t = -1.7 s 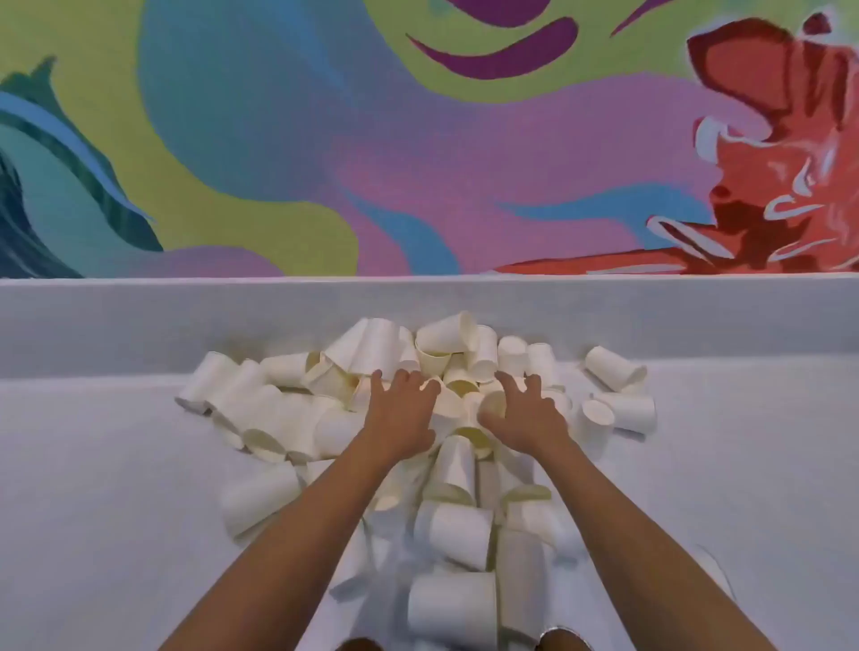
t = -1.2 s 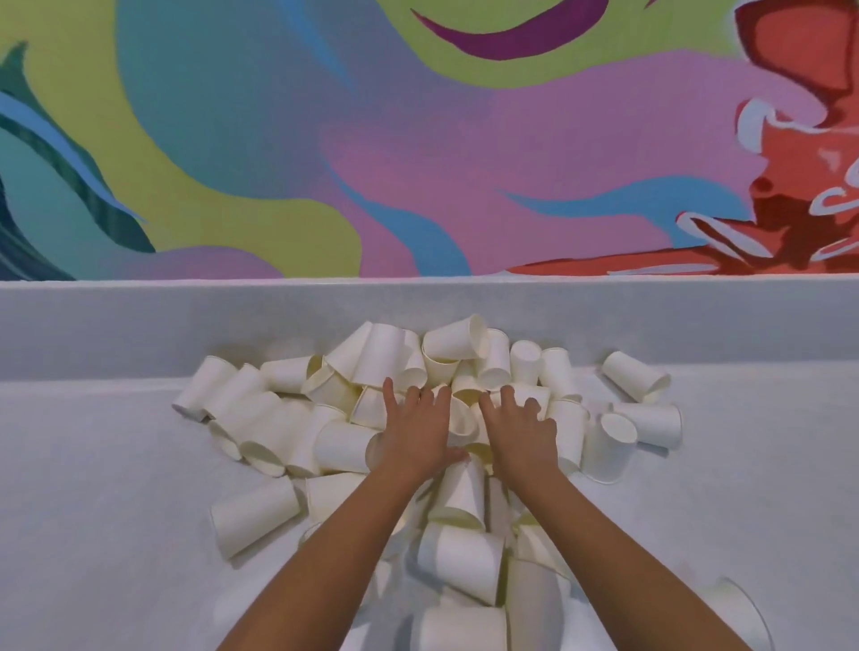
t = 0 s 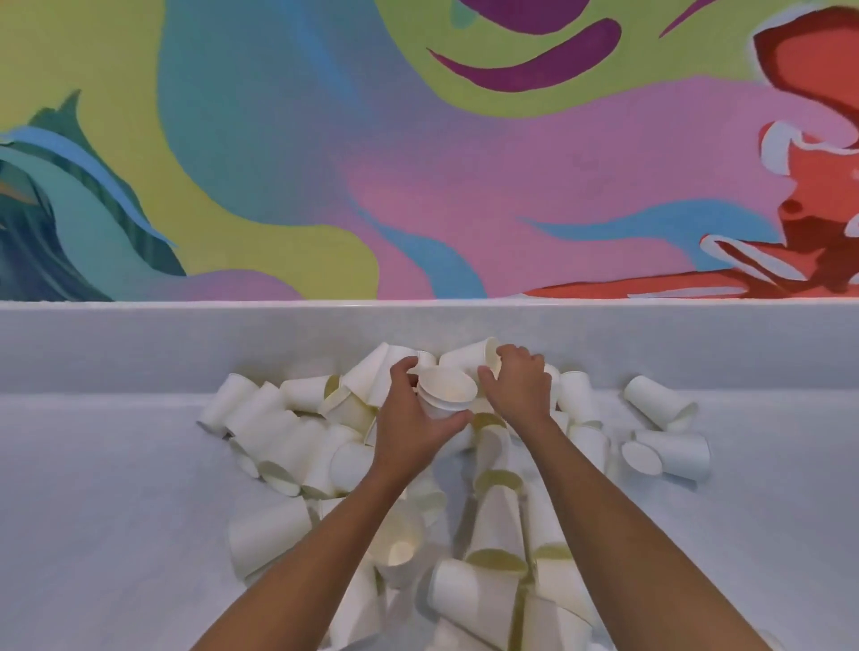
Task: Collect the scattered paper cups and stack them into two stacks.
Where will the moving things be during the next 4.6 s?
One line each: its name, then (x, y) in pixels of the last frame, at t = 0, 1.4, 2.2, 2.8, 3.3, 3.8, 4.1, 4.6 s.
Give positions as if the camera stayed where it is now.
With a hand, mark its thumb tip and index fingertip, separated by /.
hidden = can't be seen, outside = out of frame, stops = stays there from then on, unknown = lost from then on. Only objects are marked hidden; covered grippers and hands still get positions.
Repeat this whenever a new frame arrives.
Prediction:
stack of white paper cups: (444, 396) (448, 428) (455, 428) (452, 485) (414, 538) outside outside outside
white paper cup: hidden (494, 446) (512, 372) hidden hidden hidden hidden hidden
left hand: (479, 411)/(423, 358) (478, 456)/(426, 386) (482, 454)/(430, 385) (494, 515)/(445, 409) (410, 556)/(389, 482) outside/(386, 556) outside/(377, 647) outside
right hand: (484, 362)/(499, 352) (478, 442)/(521, 403) (505, 357)/(524, 343) (419, 428)/(438, 427) (425, 528)/(440, 488) outside/(341, 617) outside outside

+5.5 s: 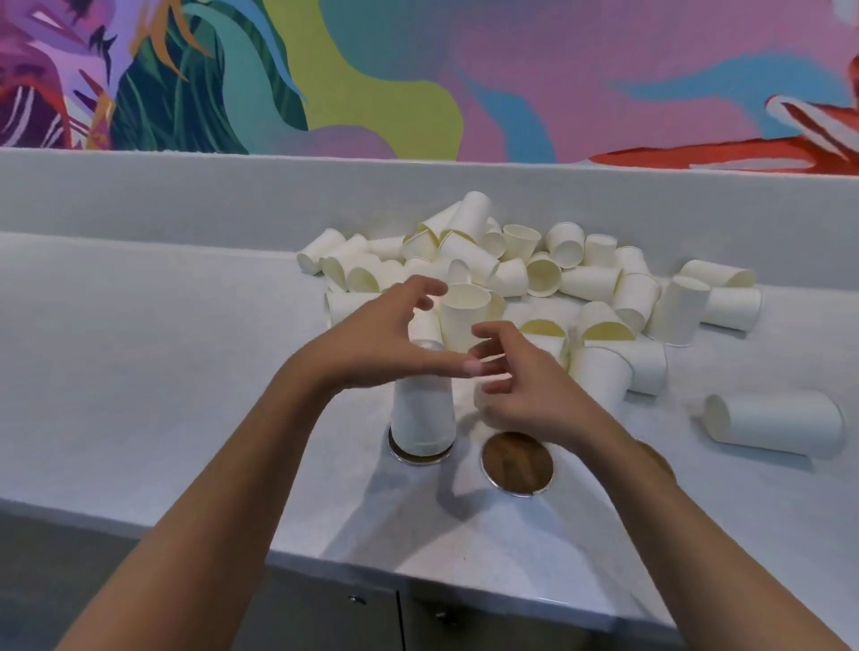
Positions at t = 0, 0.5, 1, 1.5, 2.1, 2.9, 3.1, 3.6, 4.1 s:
stack of large white paper cups: (512, 357) (504, 361) (542, 330) (529, 343) (551, 362) (558, 388) (535, 350) (496, 306) (539, 347)
large white paper cup: (599, 380) (599, 380) (599, 380) (610, 348) (639, 296) (603, 329) hidden hidden hidden
large white paper cup: (524, 369) (524, 369) (524, 369) (524, 369) (524, 369) (521, 370) (520, 370) (519, 370) (634, 236)
left hand: (481, 360)/(454, 282) (518, 367)/(515, 314) (609, 358)/(551, 334) (582, 366)/(534, 339) (598, 407)/(554, 350) (613, 405)/(562, 331) (613, 377)/(552, 325) (562, 343)/(508, 299) (605, 393)/(545, 331)
right hand: (474, 406)/(468, 332) (499, 385)/(516, 329) (628, 294)/(614, 310) (578, 342)/(639, 302) (621, 299)/(634, 252) (573, 318)/(601, 262) (542, 285)/(554, 295) (526, 384)/(535, 335) (638, 233)/(649, 238)

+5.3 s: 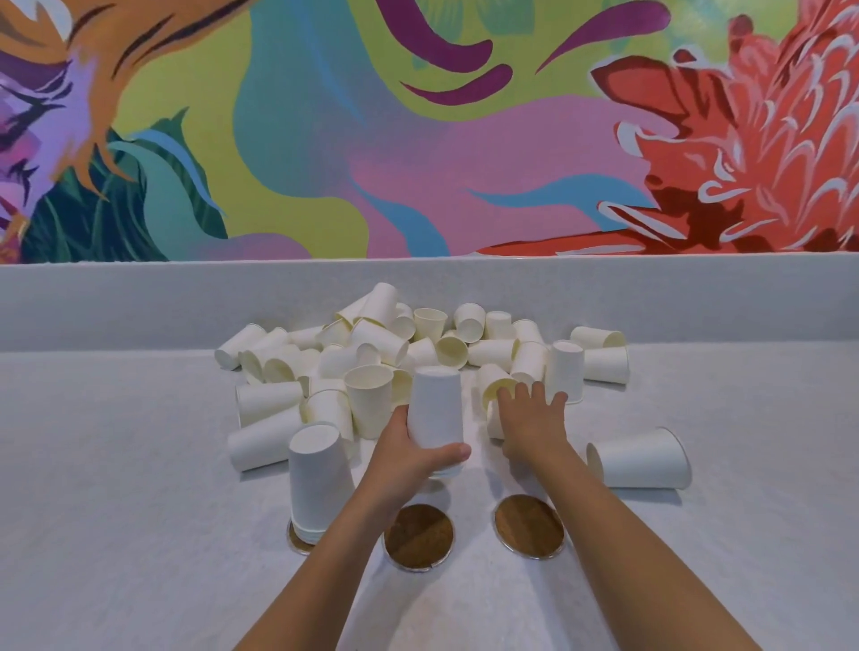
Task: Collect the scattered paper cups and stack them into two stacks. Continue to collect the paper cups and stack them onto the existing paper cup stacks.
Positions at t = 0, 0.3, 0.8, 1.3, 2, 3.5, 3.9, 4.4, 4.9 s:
stack of large white paper cups: (436, 413) (437, 422) (452, 418) (460, 416) (454, 428) (419, 489) stops
large white paper cup: (502, 419) (493, 337) hidden hidden hidden hidden hidden hidden hidden
large white paper cup: (639, 460) (639, 460) (639, 460) (639, 460) (568, 389) hidden hidden hidden hidden
left hand: (473, 446)/(433, 406) (476, 451)/(434, 412) (491, 439)/(447, 402) (496, 432)/(453, 402) (488, 444)/(447, 412) (443, 547)/(421, 474) (444, 549)/(420, 472) (426, 510)/(393, 396) (356, 359)/(354, 336)
right hand: (503, 432)/(502, 389) (476, 321)/(509, 306) (431, 393)/(443, 349) (564, 438)/(562, 391) (536, 365)/(571, 327) (400, 509)/(420, 442) (398, 518)/(415, 449) (403, 461)/(423, 404) (431, 376)/(434, 371)

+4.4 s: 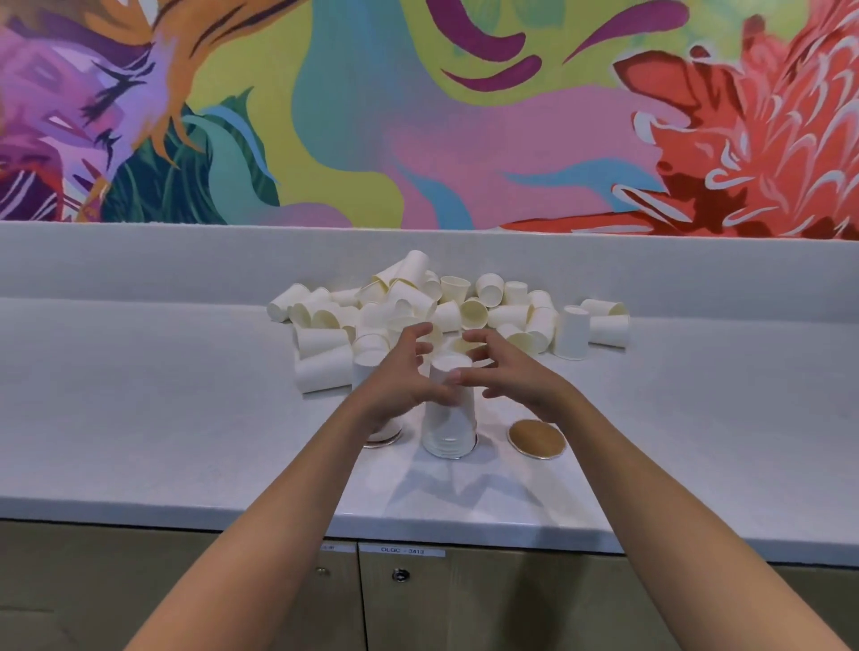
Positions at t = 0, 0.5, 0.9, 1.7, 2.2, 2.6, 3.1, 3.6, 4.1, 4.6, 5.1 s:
stack of white paper cups: (408, 346) (408, 346) (409, 343) (410, 316) (413, 314) (425, 315) (416, 315) (405, 310) (396, 298) (399, 298) (408, 305)
white paper cup: (518, 347) (518, 347) (458, 354) (460, 288) (440, 305) hidden hidden hidden hidden hidden hidden
white paper cup: hidden hidden (477, 315) (477, 315) (477, 315) (481, 309) (484, 304) (423, 278) hidden hidden hidden
white paper cup: hidden hidden hidden hidden hidden hidden hidden (422, 337) (422, 337) (422, 338) (476, 264)
left hand: (464, 404)/(437, 329) (405, 303)/(403, 286) (409, 346)/(410, 336) (421, 327)/(393, 290) (426, 333)/(407, 275) (429, 336)/(413, 284) (422, 337)/(403, 287) (416, 329)/(393, 282) (407, 316)/(379, 278) (411, 317)/(384, 279) (419, 325)/(394, 285)
right hand: (446, 372)/(459, 338) (463, 323)/(465, 320) (456, 318)/(461, 315) (455, 276)/(483, 265) (431, 272)/(435, 268) (449, 291)/(461, 284) (482, 313)/(515, 304) (441, 274)/(449, 258) (437, 333)/(444, 321) (449, 321)/(449, 326) (504, 263)/(496, 268)

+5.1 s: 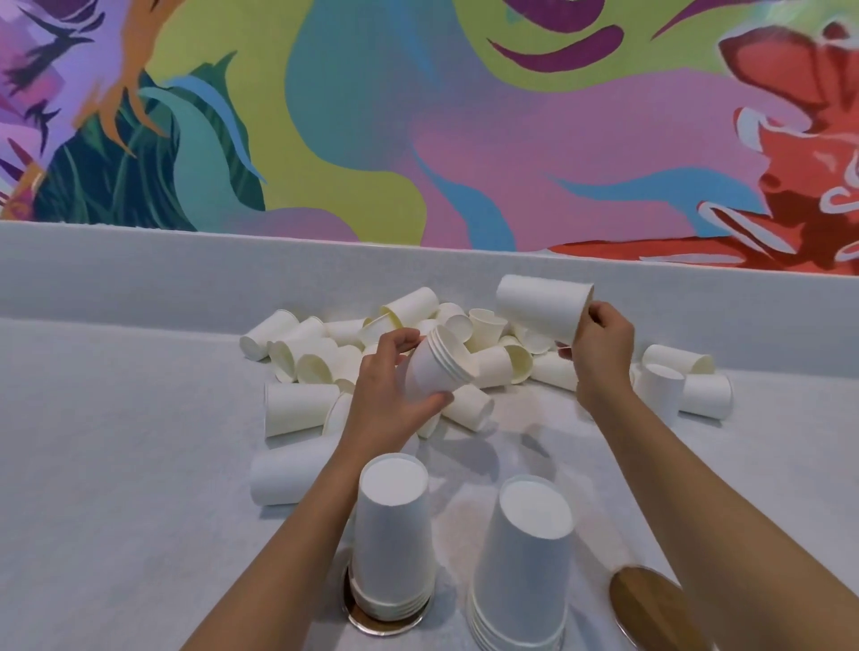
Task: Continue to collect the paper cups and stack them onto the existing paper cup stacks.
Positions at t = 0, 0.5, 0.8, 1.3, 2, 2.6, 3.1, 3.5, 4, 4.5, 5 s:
stack of white paper cups: (439, 364) (440, 370) (450, 360) (433, 349) (448, 363) (445, 364) (448, 359) (436, 349) (428, 350) (426, 359) (410, 344)
white paper cup: (545, 307) (482, 343) hidden hidden hidden hidden hidden hidden hidden hidden hidden
white paper cup: (468, 407) (468, 407) (468, 407) (461, 396) (538, 278) (491, 295) hidden hidden hidden hidden hidden
white paper cup: hidden hidden hidden hidden hidden (473, 398) (473, 398) (473, 398) (510, 351) (471, 284) hidden
left hand: (455, 395)/(419, 333) (460, 401)/(425, 337) (465, 396)/(425, 333) (454, 381)/(407, 324) (465, 395)/(421, 337) (464, 389)/(418, 337) (463, 383)/(418, 333) (454, 373)/(408, 324) (446, 373)/(402, 324) (447, 375)/(401, 325) (428, 363)/(383, 321)
right hand: (579, 304)/(566, 311) (504, 319)/(504, 309) (481, 331)/(472, 330) (440, 412)/(471, 371) (512, 305)/(523, 277) (453, 341)/(478, 289) (445, 326)/(474, 263) (475, 370)/(501, 395) (536, 332)/(529, 347) (500, 261)/(481, 261) (458, 315)/(450, 291)

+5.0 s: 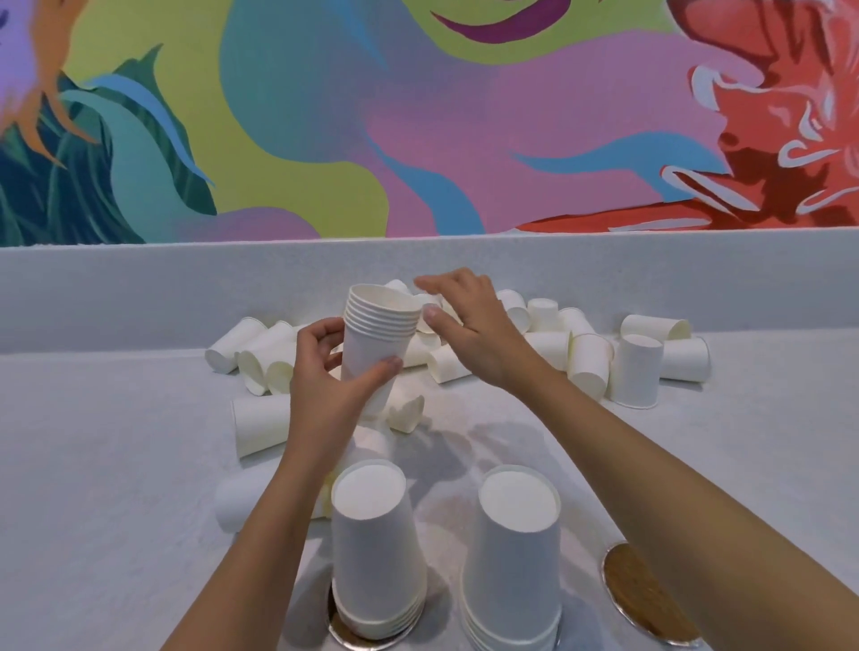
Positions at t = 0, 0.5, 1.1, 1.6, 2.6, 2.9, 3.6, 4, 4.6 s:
stack of white paper cups: (377, 340) (369, 335) (383, 339) (380, 344) (429, 318) (492, 291) (393, 375) (357, 436) (370, 515)
white paper cup: (404, 411) (392, 398) (421, 389) (463, 229) hidden hidden hidden hidden hidden
left hand: (398, 358)/(346, 318) (391, 353)/(335, 313) (405, 361)/(350, 317) (402, 366)/(350, 321) (416, 337)/(395, 256) (525, 281)/(472, 216) (461, 325)/(395, 234) (408, 411)/(353, 327) (414, 507)/(356, 418)
right hand: (425, 304)/(415, 279) (384, 424)/(390, 364) (421, 423)/(441, 335) (435, 243)/(488, 205) (492, 305)/(473, 317) (546, 338)/(527, 332) (366, 471)/(391, 401) (299, 566)/(348, 423) (366, 555)/(392, 485)

